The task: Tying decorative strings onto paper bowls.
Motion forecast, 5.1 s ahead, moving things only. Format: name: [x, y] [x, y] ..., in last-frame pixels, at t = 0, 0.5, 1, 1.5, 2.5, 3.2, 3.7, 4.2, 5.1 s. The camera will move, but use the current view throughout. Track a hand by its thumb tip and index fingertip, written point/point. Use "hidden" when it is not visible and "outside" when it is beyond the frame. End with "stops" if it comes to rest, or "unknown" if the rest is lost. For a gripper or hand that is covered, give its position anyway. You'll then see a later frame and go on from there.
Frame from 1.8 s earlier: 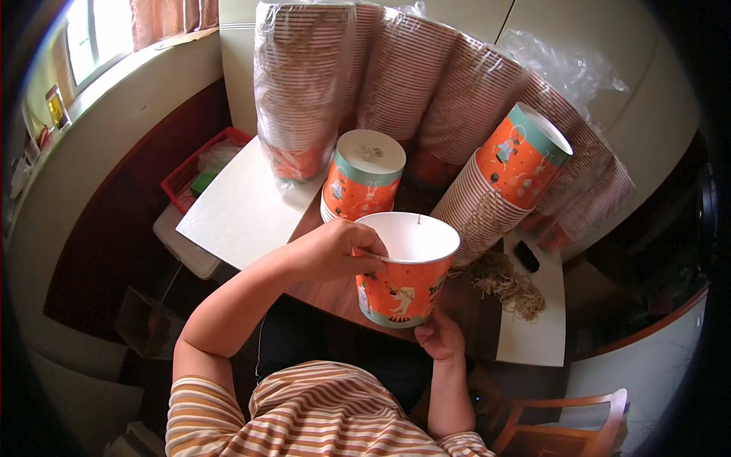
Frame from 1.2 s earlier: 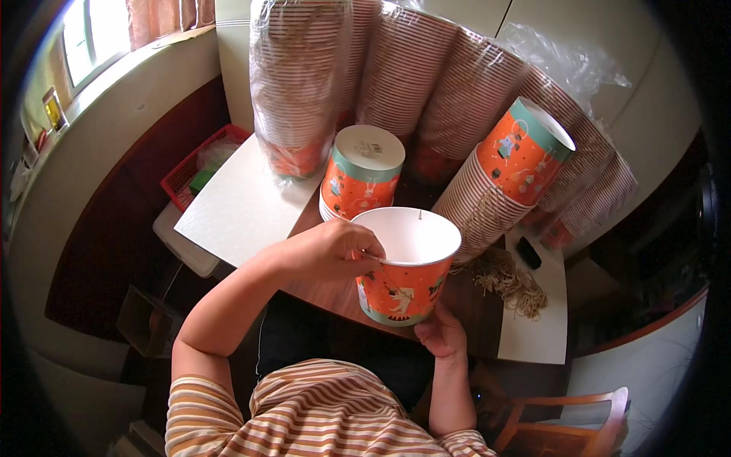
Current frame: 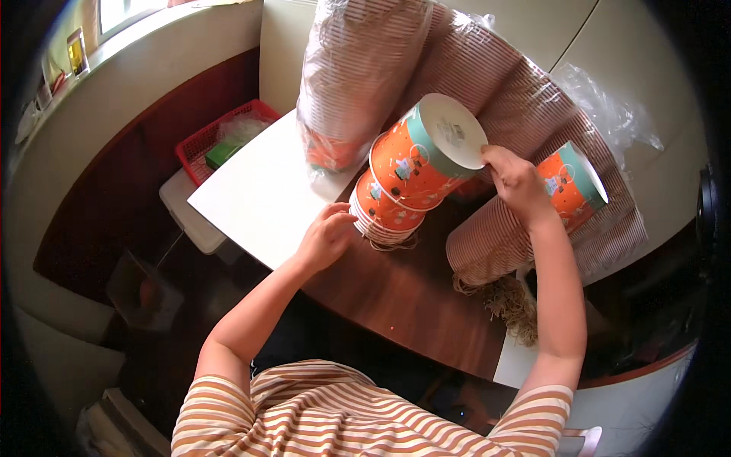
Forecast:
orange paper bowl with string handle: [426, 152] [408, 169] stops
right hand: [492, 163]/[487, 154] [466, 168]/[460, 165] [459, 175]/[456, 171] [459, 179]/[453, 172] [455, 180]/[454, 171] [456, 171]/[455, 163] [452, 177]/[452, 169] [455, 183]/[449, 170] [460, 173]/[453, 170]

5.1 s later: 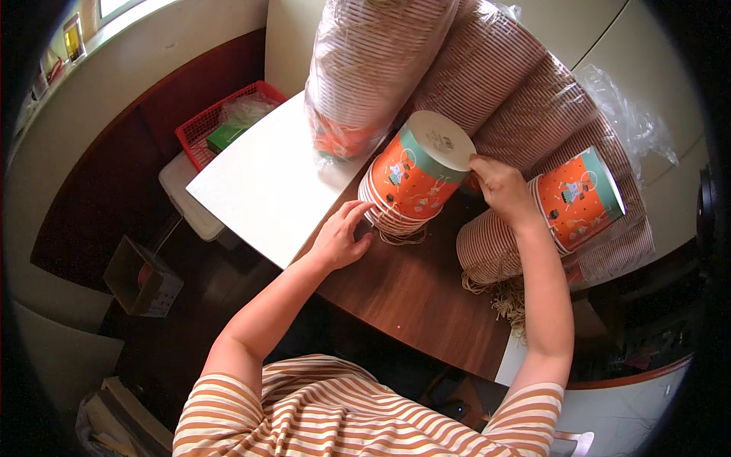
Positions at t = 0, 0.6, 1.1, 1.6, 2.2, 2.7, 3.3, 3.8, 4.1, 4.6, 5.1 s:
orange paper bowl with string handle: [578, 198] [578, 198] [578, 198] [578, 198] [581, 198] [606, 185] hidden [482, 313] [447, 301] [450, 299] [456, 299]
left hand: [368, 235]/[372, 204] [368, 236]/[371, 205] [363, 232]/[368, 213] [365, 239]/[372, 223] [364, 237]/[369, 225] [361, 236]/[366, 225] [362, 234]/[368, 223] [412, 313]/[421, 261] [416, 320]/[418, 275] [407, 316]/[405, 313] [420, 311]/[417, 301]
right hand: [479, 169]/[472, 165] [482, 178]/[478, 163] [593, 196]/[608, 180] [599, 192]/[613, 187] [595, 187]/[605, 181] [625, 167]/[631, 171] unknown

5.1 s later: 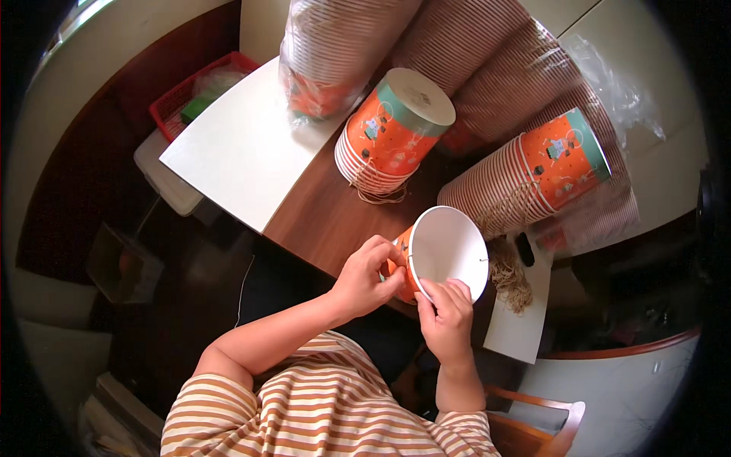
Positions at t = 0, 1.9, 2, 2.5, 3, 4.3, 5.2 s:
orange paper bowl with string handle: [440, 257] [437, 247] [438, 248] [438, 247] [443, 247] [430, 231] [430, 233]
left hand: [402, 271]/[399, 259] [405, 287]/[401, 289] [405, 287]/[401, 288] [407, 286]/[403, 287] [404, 281]/[425, 258] [399, 282]/[403, 265] [403, 274]/[407, 264]
right hand: [417, 296]/[422, 283] [419, 284]/[426, 275] [420, 283]/[426, 276] [422, 281]/[429, 276] [406, 294]/[414, 285] [393, 285]/[402, 286] [393, 279]/[393, 278]

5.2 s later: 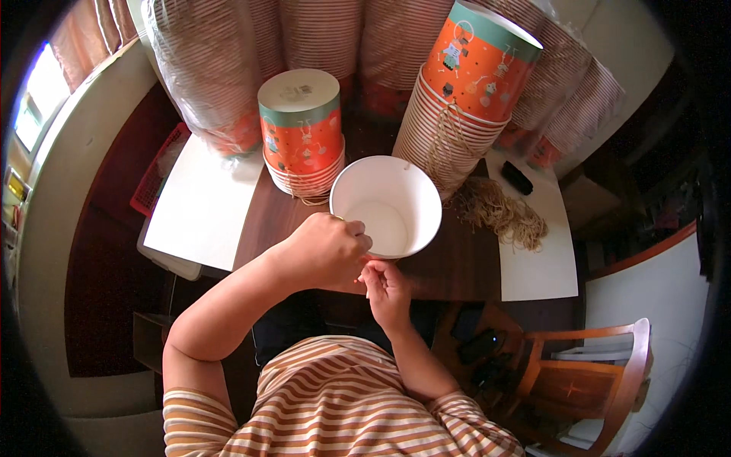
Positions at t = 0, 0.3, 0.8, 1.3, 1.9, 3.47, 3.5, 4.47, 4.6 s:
orange paper bowl with string handle: [385, 209] [375, 217] [352, 206] [345, 204] [355, 198] [346, 194] [346, 195] [367, 205] [370, 205]
left hand: [357, 262]/[357, 251] [318, 240]/[327, 236] [401, 253]/[396, 229] [373, 256]/[372, 250] [373, 256]/[375, 244] [368, 249]/[377, 226] [363, 253]/[374, 228] [335, 271]/[343, 260] [336, 276]/[343, 262]
right hand: [362, 269]/[364, 267] [413, 269]/[412, 264] [403, 232]/[399, 226] [373, 247]/[375, 242] [369, 255]/[369, 251] [370, 248]/[371, 239] [375, 246]/[376, 237] [419, 244]/[423, 232] [424, 245]/[425, 239]

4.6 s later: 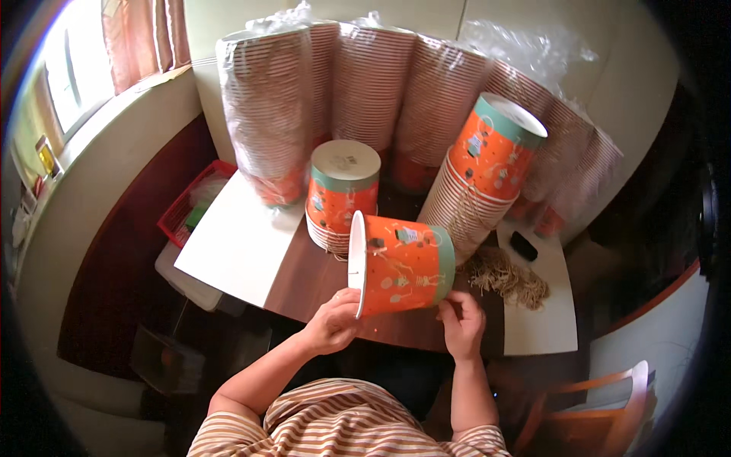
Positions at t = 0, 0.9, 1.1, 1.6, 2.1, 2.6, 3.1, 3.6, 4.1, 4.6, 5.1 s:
orange paper bowl with string handle: [400, 264] [382, 252] [386, 253] [380, 263] [378, 259] [367, 248] [362, 239] [360, 232] [393, 252] [390, 269] [393, 264]
left hand: [364, 320]/[372, 309] [334, 269]/[343, 271] [334, 270]/[344, 272] [331, 271]/[344, 273] [330, 261]/[339, 267] [367, 259]/[359, 248] [390, 255]/[375, 247] [390, 244]/[373, 240] [352, 253]/[362, 250] [359, 266]/[361, 264] [351, 295]/[357, 285]
right hand: [441, 301]/[442, 296] [421, 298]/[432, 285] [422, 297]/[435, 287] [417, 296]/[433, 284] [424, 294]/[426, 287] [407, 286]/[407, 278] [372, 287]/[403, 255] [392, 285]/[395, 279] [449, 270]/[436, 262] [441, 282]/[425, 276] [443, 293]/[432, 282]

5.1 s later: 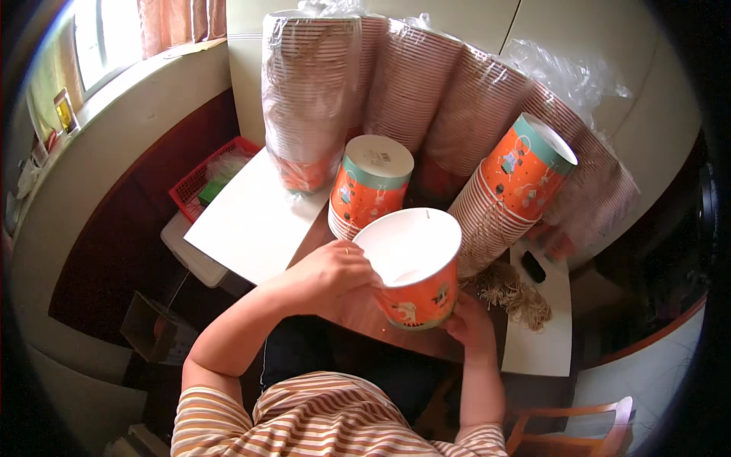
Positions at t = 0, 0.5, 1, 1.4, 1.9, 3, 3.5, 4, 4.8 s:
orange paper bowl with string handle: [411, 267] [431, 127] [378, 156] [376, 172] [377, 174] [374, 181] stops
orange paper bowl with string handle: [527, 166] [527, 166] [527, 166] [527, 166] [527, 166] [527, 166] [527, 166] [524, 165] [621, 153]
left hand: [370, 294]/[377, 284] [327, 243]/[331, 217] [344, 240]/[333, 207] [347, 245]/[337, 206] [346, 246]/[336, 206] [347, 248]/[334, 208] [339, 246]/[329, 209] [329, 240]/[329, 223] [325, 240]/[326, 224]
right hand: [455, 302]/[446, 290] [520, 174]/[510, 160] [439, 146]/[435, 146] [436, 163]/[430, 163] [432, 167]/[428, 166] [428, 174]/[424, 172] [487, 178]/[487, 161] [556, 163]/[563, 150] [658, 196]/[662, 191]

